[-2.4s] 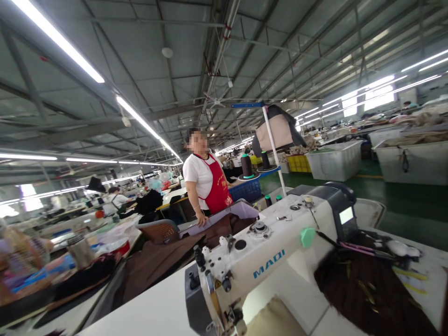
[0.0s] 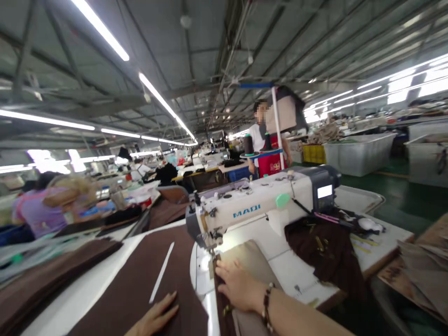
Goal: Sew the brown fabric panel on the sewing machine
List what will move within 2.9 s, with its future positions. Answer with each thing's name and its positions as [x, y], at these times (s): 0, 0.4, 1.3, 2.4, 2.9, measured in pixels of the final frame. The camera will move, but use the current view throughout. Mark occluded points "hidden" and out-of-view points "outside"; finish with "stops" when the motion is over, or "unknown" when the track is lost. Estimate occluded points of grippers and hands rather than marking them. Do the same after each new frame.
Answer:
brown fabric panel with slit: hidden [147, 293] [161, 316] [156, 313] [156, 305]

